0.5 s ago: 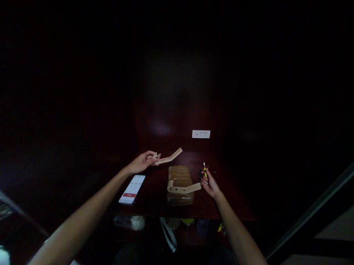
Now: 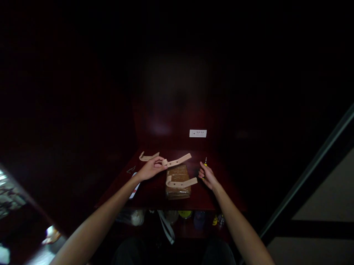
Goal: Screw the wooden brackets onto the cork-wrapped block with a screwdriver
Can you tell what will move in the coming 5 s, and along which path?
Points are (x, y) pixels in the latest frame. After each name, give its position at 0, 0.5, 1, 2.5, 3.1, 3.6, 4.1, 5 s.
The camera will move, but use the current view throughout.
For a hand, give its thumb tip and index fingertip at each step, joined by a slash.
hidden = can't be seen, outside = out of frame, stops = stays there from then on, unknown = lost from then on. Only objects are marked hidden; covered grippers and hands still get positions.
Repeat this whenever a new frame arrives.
yellow and black screwdriver: (205, 167) (201, 162) (199, 162) (197, 163) (196, 166) (196, 169) (197, 170) (198, 167)
wooden hook bracket: (176, 162) (181, 164) (181, 166) (179, 168) (179, 172) (179, 177) stops
left hand: (167, 168)/(166, 163) (174, 172)/(173, 166) (177, 168)/(178, 165) (171, 170)/(172, 168) (168, 169)/(171, 166) (167, 175)/(169, 170) stops
right hand: (201, 164)/(203, 169) (194, 161)/(191, 161) (194, 161)/(190, 160) (193, 163)/(191, 162) (190, 165)/(190, 169) (191, 168)/(193, 173) (192, 169)/(194, 174) (193, 165)/(192, 168)

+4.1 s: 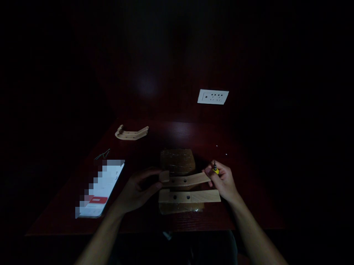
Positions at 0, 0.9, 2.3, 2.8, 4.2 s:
right hand: (207, 168)/(209, 176) (211, 163)/(206, 165) (210, 166)/(211, 173) stops

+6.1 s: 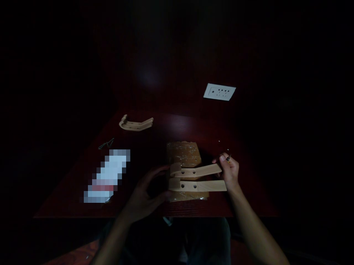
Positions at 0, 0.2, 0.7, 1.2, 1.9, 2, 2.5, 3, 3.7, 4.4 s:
yellow and black screwdriver: (228, 158) (231, 158) (236, 191) (235, 187) (235, 181) (234, 179) (233, 179) (234, 182) (232, 184) (282, 129)
small dark screw: hidden hidden hidden hidden hidden hidden hidden hidden (156, 145) (214, 116)
left hand: (169, 191)/(167, 168) (170, 195)/(165, 174) (175, 199)/(170, 186) (174, 200)/(170, 188) (108, 128)/(112, 126) (104, 136)/(109, 134) (98, 153)/(103, 151) (99, 153)/(102, 152) (156, 149)/(157, 145) (211, 122)/(204, 114)
right hand: (220, 157)/(214, 163) (225, 156)/(220, 159) (222, 192)/(223, 182) unknown

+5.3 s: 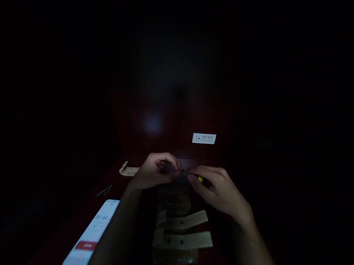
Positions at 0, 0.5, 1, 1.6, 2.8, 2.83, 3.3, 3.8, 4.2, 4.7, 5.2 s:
yellow and black screwdriver: (200, 179) (200, 178) (198, 176) (196, 175) (205, 196) stops
small dark screw: (182, 172) (183, 171) (180, 169) (181, 170) (197, 175) (197, 176) (193, 181) (190, 181) stops
left hand: (180, 174)/(178, 170) (182, 175)/(182, 171) (184, 174)/(185, 171) (182, 173)/(184, 170) (195, 179)/(200, 179) (195, 179)/(200, 179) (190, 178)/(195, 174) (131, 208)/(137, 188) (118, 215)/(128, 196) (145, 212)/(152, 196) (155, 206)/(163, 199)

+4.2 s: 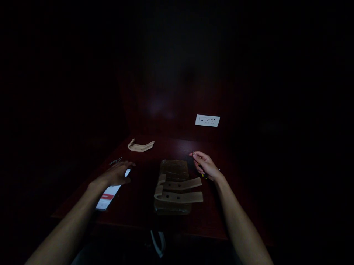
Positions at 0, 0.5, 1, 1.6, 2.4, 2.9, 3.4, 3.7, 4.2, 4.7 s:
yellow and black screwdriver: (201, 169) (201, 168) (200, 166) (199, 158) (194, 164) (196, 164) (191, 179) (183, 188) (178, 193) (174, 196)
wooden hook bracket: (179, 185) (179, 185) (179, 185) (179, 185) (179, 185) (179, 185) (175, 194) (172, 196) (167, 197) (167, 198)
cork-wrapped block: (174, 187) (174, 187) (174, 187) (174, 187) (175, 192) (176, 201) stops
small dark screw: (190, 155) (189, 155) (188, 155) (187, 160) (182, 163) (183, 167) (172, 182) (170, 186) (168, 191) (168, 194)
left hand: (128, 178)/(136, 166) (149, 174)/(155, 164) (156, 168)/(163, 164) (153, 178)/(159, 170) (167, 219)/(164, 179) (145, 199)/(155, 179) (156, 197)/(162, 183) (155, 202)/(161, 187) stops
right hand: (195, 156)/(190, 156) (192, 157)/(188, 158) (191, 157)/(189, 156) (191, 158)/(192, 163) (189, 162)/(189, 166) (188, 163)/(187, 167) (180, 183)/(174, 183) (178, 190)/(173, 192) (174, 195)/(169, 195) (175, 197)/(173, 200)

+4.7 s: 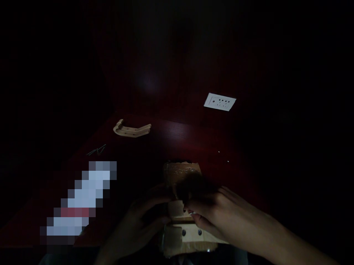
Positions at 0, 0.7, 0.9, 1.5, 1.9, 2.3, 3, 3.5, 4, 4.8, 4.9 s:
yellow and black screwdriver: (194, 213) (189, 214) (190, 214) (190, 214) (194, 212) (195, 212) (198, 214) (200, 213) (196, 214) (202, 213) (203, 210)
wooden hook bracket: (181, 211) (180, 211) (180, 211) (180, 211) (180, 212) (185, 235) (185, 225) (187, 221) (182, 217) (184, 220) (184, 219)
small dark screw: (185, 210) hidden hidden hidden hidden hidden (183, 204) (183, 202) (181, 200) (184, 205) (184, 205)
left hand: (164, 216)/(172, 198) (165, 216)/(172, 197) (164, 215)/(171, 197) (163, 215)/(170, 197) (164, 214)/(171, 197) (173, 240)/(184, 190) (175, 201)/(183, 198) (174, 196)/(185, 202) (173, 194)/(182, 201) (172, 204)/(182, 208) (172, 204)/(183, 206)
right hand: (196, 217)/(192, 218) (196, 218)/(191, 220) (198, 216)/(191, 218) (198, 217)/(190, 218) (194, 217)/(191, 218) (193, 220)/(192, 221) (195, 223)/(193, 219) (198, 222)/(193, 219) (191, 221)/(189, 220) (198, 224)/(190, 219) (198, 223)/(191, 218)

